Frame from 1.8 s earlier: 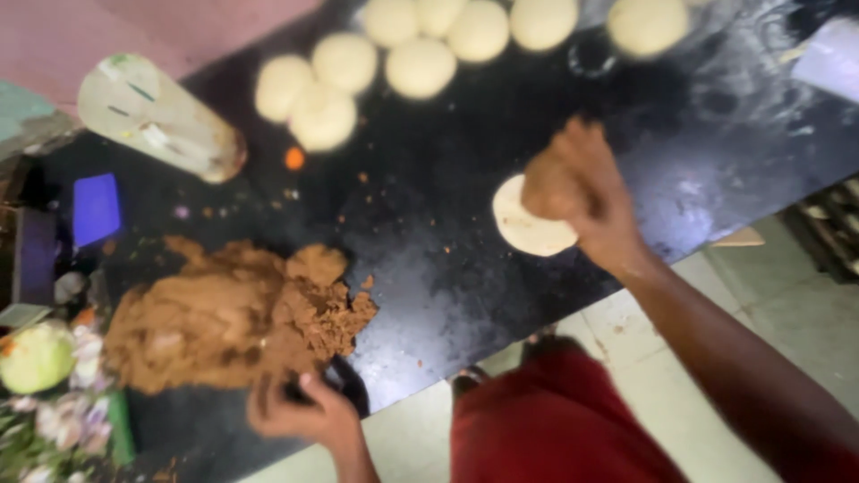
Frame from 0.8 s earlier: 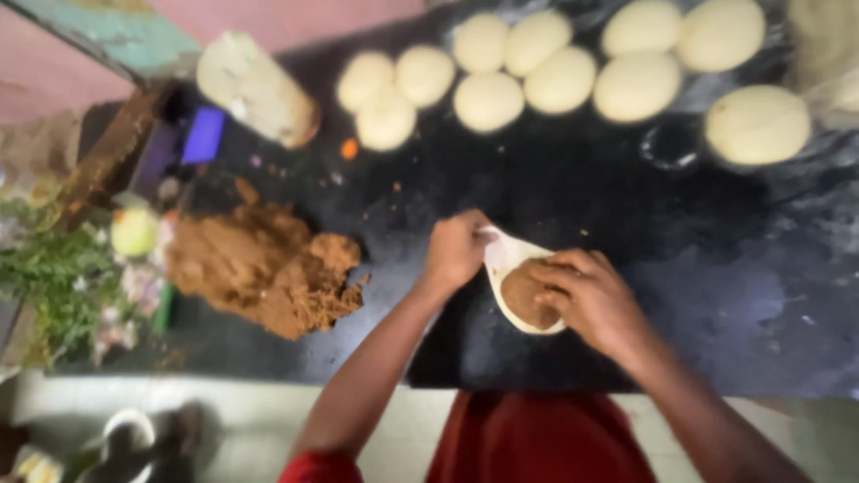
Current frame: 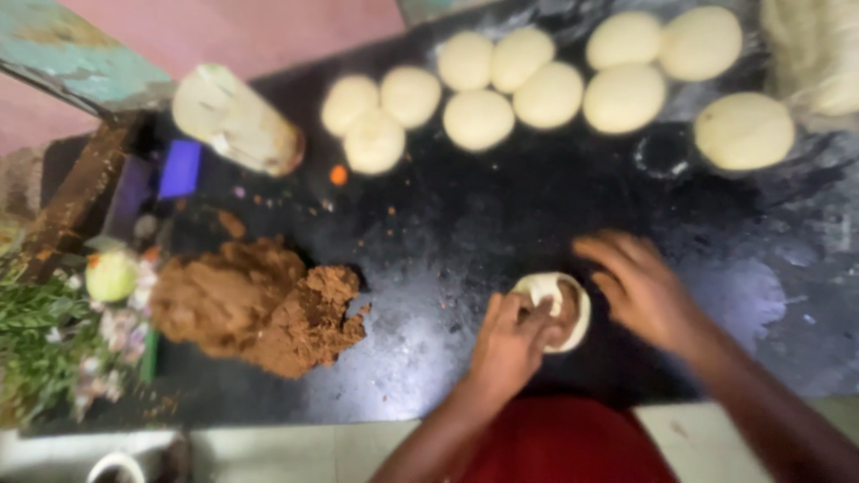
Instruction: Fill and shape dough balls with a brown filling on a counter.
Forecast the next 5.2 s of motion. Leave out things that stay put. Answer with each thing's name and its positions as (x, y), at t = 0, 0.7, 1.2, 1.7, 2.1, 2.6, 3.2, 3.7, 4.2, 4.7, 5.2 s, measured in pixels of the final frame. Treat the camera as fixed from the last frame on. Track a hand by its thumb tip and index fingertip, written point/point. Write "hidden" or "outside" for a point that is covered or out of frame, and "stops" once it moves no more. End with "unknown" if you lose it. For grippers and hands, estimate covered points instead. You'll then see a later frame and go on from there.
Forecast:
pale dough piece: (550, 311) (543, 309) (538, 301) (526, 273) (523, 286) (513, 276) (510, 257) (502, 231) (502, 247) (497, 244) (541, 195)
lump of brown filling: (562, 310) (553, 320) (552, 318) (534, 280) (530, 291) (526, 282) (524, 258) (513, 254) (503, 249) hidden hidden
left hand: (554, 331)/(552, 304) (541, 330)/(548, 309) (531, 338)/(540, 313) (518, 305)/(521, 269) (496, 310)/(513, 289) (504, 303)/(508, 273) (512, 281)/(499, 245) (508, 255)/(493, 212) (495, 277)/(475, 227) (497, 256)/(496, 238) (436, 287)/(453, 276)
right hand: (595, 287)/(575, 266) (579, 285)/(578, 265) (582, 312)/(581, 286) (558, 300)/(551, 272) (553, 260)/(553, 248) (557, 275)/(555, 250) (559, 257)/(557, 232) (525, 268)/(507, 241) (527, 262)/(523, 222) (539, 264)/(512, 240) (572, 173)/(560, 147)

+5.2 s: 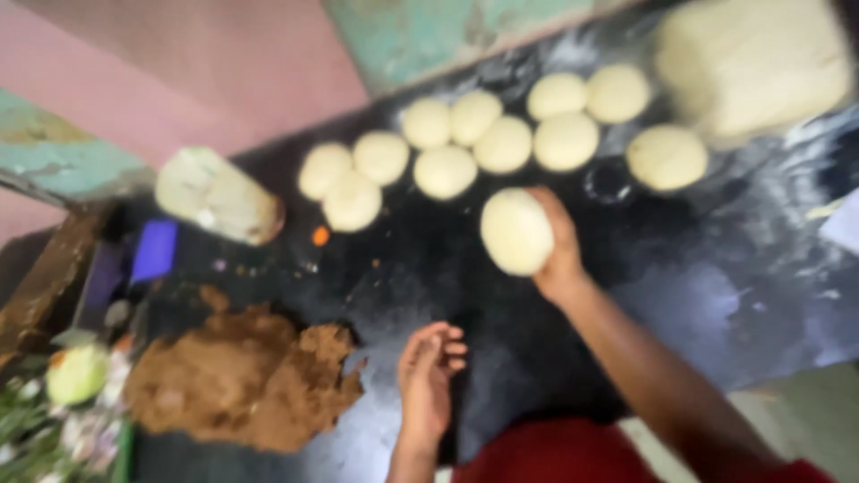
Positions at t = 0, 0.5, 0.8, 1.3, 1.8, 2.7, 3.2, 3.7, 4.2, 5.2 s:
pale dough piece: (517, 232) (545, 341) (536, 330) (545, 336) (535, 320) (543, 336) (620, 317) (724, 258) (729, 213) (729, 213)
left hand: (430, 328)/(445, 316) (468, 342)/(484, 299) (507, 368)/(490, 327) (549, 345)/(536, 318) (521, 313)/(524, 303) (466, 330)/(470, 317) (569, 342)/(550, 294) (721, 255)/(709, 234) (600, 284)/(586, 271) (478, 347)/(454, 320)
right hand: (541, 211)/(527, 190) (543, 350)/(556, 294) (564, 372)/(566, 295) (578, 345)/(550, 321) (571, 332)/(550, 312) (542, 379)/(524, 324) (746, 302)/(687, 260) outside outside (607, 263)/(604, 232)

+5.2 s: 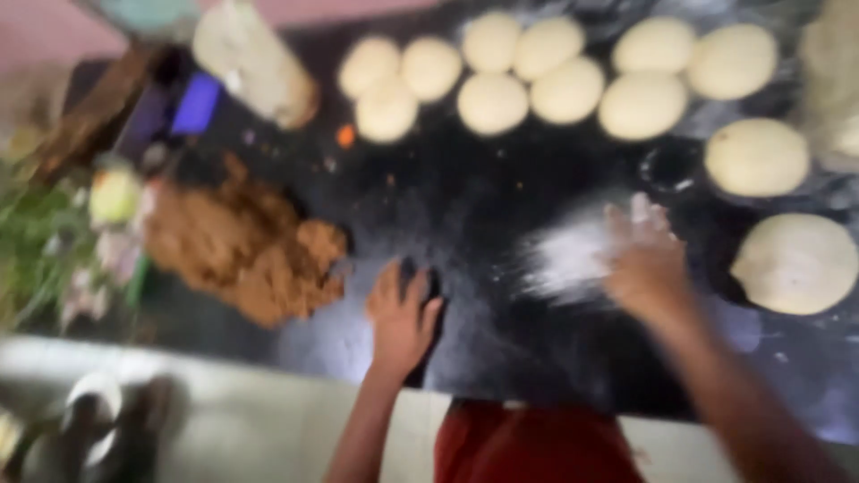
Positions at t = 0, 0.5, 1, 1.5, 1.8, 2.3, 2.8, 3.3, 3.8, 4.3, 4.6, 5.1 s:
pale dough piece: (643, 105) (643, 105) (643, 105) (635, 100) (635, 95) (596, 165) (452, 273) (453, 261) (444, 267) stops
lump of brown filling: hidden hidden hidden hidden hidden hidden hidden hidden hidden hidden (303, 275) (301, 237)
left hand: (442, 303)/(427, 272) (392, 317)/(382, 287) (386, 288)/(370, 259) (375, 284)/(353, 264) (377, 282)/(354, 262) (371, 284)/(347, 264) (352, 293)/(333, 274) (204, 289)/(178, 286) (200, 289)/(182, 286) stops
right hand: (602, 259)/(611, 226) (539, 215)/(580, 180) (571, 164)/(595, 149) (607, 121)/(639, 70) (619, 111)/(643, 84) (566, 193)/(582, 146) (419, 232)/(427, 179) (441, 229)/(444, 184) (388, 222)/(387, 200) (253, 313)/(242, 251) (289, 299)/(277, 277) (281, 244)/(278, 219)

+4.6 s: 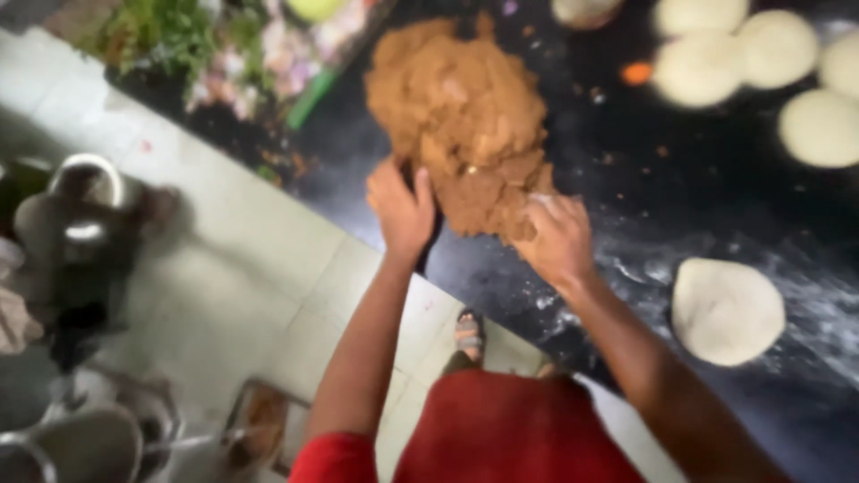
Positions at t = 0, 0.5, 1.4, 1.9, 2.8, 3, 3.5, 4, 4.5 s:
lump of brown filling: (534, 215) (567, 171) (640, 155) (642, 160) (636, 140) (625, 157) (686, 139) (617, 207) (660, 178)
right hand: (514, 236)/(528, 207) (559, 171)/(576, 139) (645, 165)/(673, 149) (504, 218)/(520, 202) (660, 163)/(666, 134) (627, 140)/(650, 118) (677, 141)/(681, 113) (587, 198)/(626, 155) (710, 165)/(716, 138)

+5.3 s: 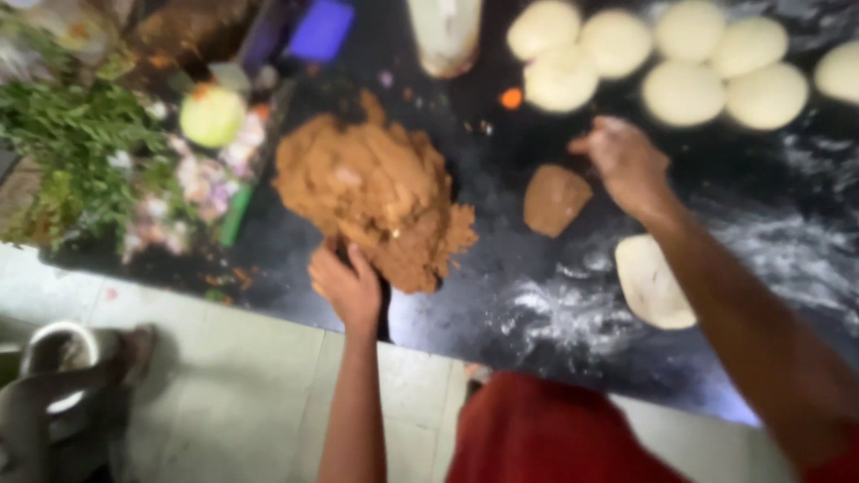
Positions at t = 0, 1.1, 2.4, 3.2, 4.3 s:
pale dough piece: (663, 280) (677, 291) (690, 296) (684, 295) (669, 271)
lump of brown filling: (556, 200) hidden (725, 302) (702, 304) (681, 291)
left hand: (356, 245)/(335, 235) (647, 250)/(644, 234) (736, 334)/(749, 289) (718, 314)/(714, 276) (678, 301)/(715, 263)
right hand: (582, 156)/(578, 146) (711, 246)/(711, 208) (714, 262)/(701, 250) (745, 296)/(739, 270) (725, 280)/(731, 253)

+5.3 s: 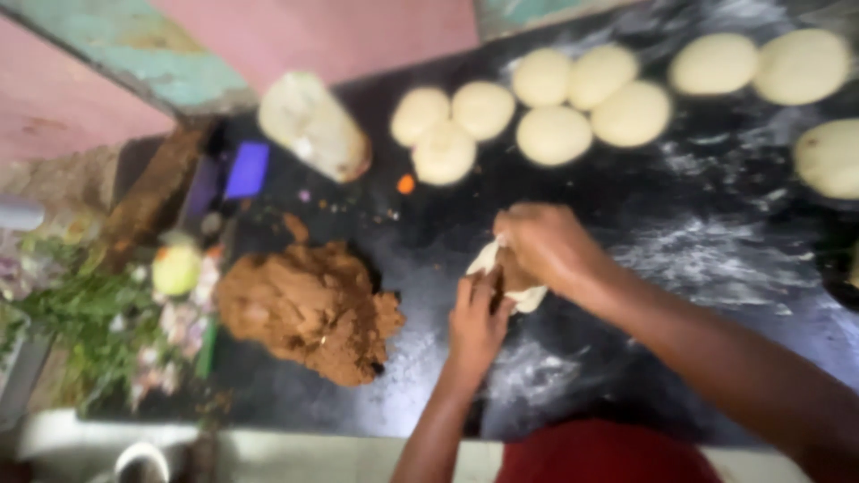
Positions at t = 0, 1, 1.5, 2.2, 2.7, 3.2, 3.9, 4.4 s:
pale dough piece: (509, 276) (496, 263) (503, 262) (505, 255) (535, 328) (616, 343) (607, 331) (616, 321)
lump of brown filling: (515, 272) (502, 269) (495, 267) hidden hidden hidden hidden hidden
left hand: (512, 297)/(492, 266) (509, 281)/(498, 249) (501, 285)/(472, 251) (455, 313)/(457, 301) (485, 321)/(514, 282) (569, 373)/(561, 341) (601, 342)/(600, 331) (501, 323)/(501, 319)
right hand: (508, 248)/(502, 240) (534, 288)/(512, 256) (518, 263)/(501, 245) (489, 275)/(481, 241) (557, 376)/(553, 274) (628, 352)/(633, 307) (640, 338)/(613, 324) (583, 379)/(574, 321)

